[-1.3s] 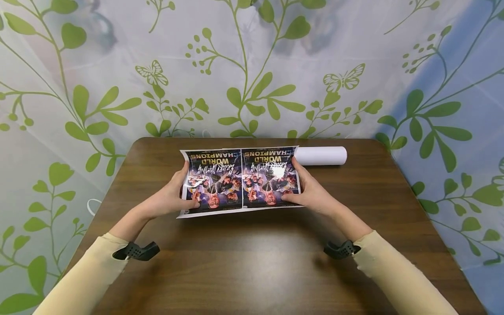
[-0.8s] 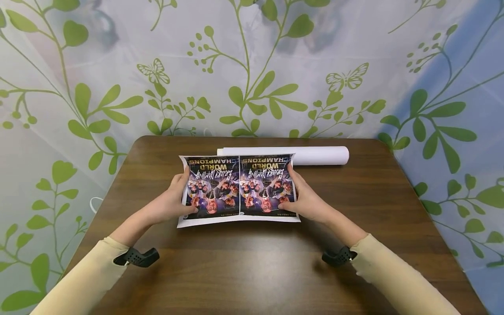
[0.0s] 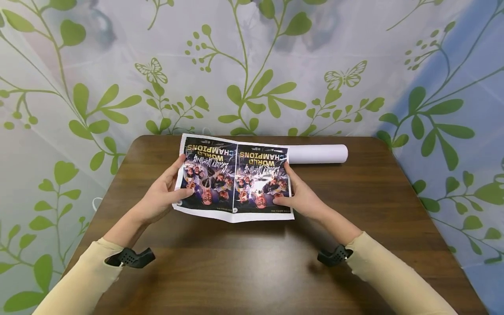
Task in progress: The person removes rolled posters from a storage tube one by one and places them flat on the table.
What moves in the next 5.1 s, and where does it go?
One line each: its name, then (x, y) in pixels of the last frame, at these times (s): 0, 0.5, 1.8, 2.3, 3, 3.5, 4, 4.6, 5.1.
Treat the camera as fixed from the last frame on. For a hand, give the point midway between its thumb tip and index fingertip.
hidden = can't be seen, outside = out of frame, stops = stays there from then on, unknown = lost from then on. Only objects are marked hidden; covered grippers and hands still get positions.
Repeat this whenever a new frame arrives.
World Champions poster: (235, 178) (230, 176) (210, 200) (194, 209) (180, 208) stops
left hand: (192, 174) (180, 179) (164, 202) (154, 209) (144, 211) stops
right hand: (282, 179) (282, 176) (258, 192) (239, 206) (225, 211) (222, 209) unknown

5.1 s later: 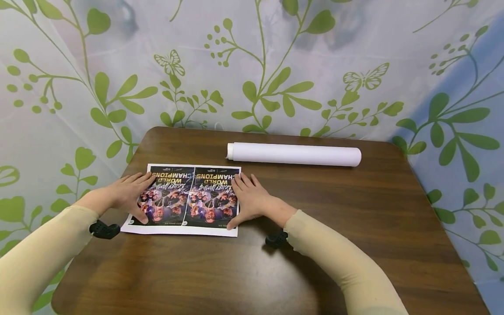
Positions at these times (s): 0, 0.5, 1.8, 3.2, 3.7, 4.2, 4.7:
left hand: (155, 198) (155, 196) (156, 193) (221, 134) (229, 142) (232, 147) (233, 150)
right hand: (232, 203) (232, 201) (231, 197) (299, 152) (303, 153) unknown

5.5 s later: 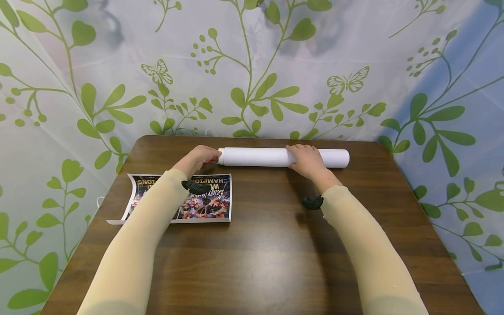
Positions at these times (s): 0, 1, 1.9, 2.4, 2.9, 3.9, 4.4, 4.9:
purple team photo poster: (219, 157) (216, 157) (215, 156) (215, 156) (214, 155) (211, 156) (207, 155) (204, 155)
left hand: (224, 154) (221, 157) (217, 153) (217, 154) (216, 154) (210, 153) (202, 152) (195, 152)

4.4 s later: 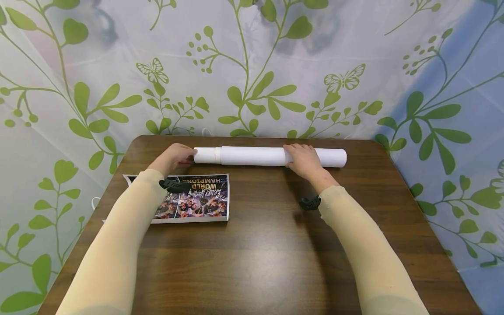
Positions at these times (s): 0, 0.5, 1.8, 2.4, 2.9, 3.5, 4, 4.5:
purple team photo poster: (204, 155) (201, 155) (195, 155) (193, 154) (190, 155) (187, 155) (183, 156) (179, 157)
left hand: (199, 152) (192, 152) (178, 151) (173, 152) (169, 152) (161, 153) (154, 154) (145, 155)

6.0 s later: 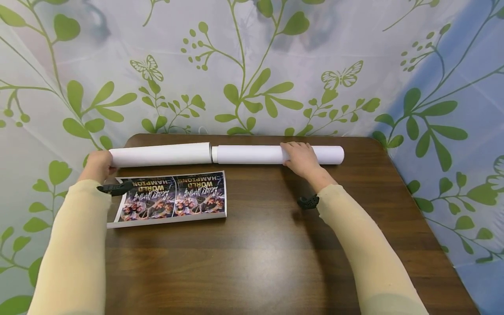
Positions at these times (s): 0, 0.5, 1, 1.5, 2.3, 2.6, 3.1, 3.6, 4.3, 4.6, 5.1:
purple team photo poster: hidden hidden hidden (186, 128) (229, 150) (242, 153) (253, 158) (255, 165) (267, 166) (264, 161) (250, 156)
right hand: (286, 153) (287, 153) (286, 152) (278, 139) (273, 162) (283, 172) (306, 184) (303, 191) (317, 184) (307, 191) (302, 197)

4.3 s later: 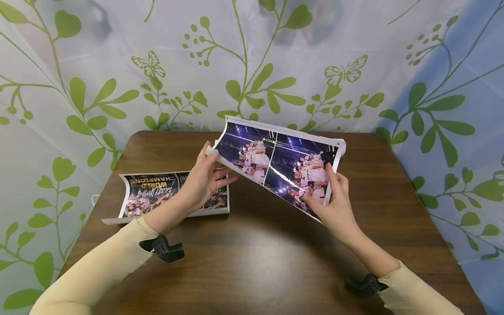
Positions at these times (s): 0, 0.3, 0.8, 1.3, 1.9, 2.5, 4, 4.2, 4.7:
purple team photo poster: (269, 163) (266, 158) (252, 153) (270, 186) (273, 194) (270, 202) (275, 207) stops
left hand: (215, 145) (232, 147) (222, 143) (242, 167) (244, 180) (242, 185) (209, 140) stops
right hand: (320, 181) (309, 187) (304, 194) (305, 192) (307, 191) (305, 196) (307, 143) (302, 142) (299, 143)

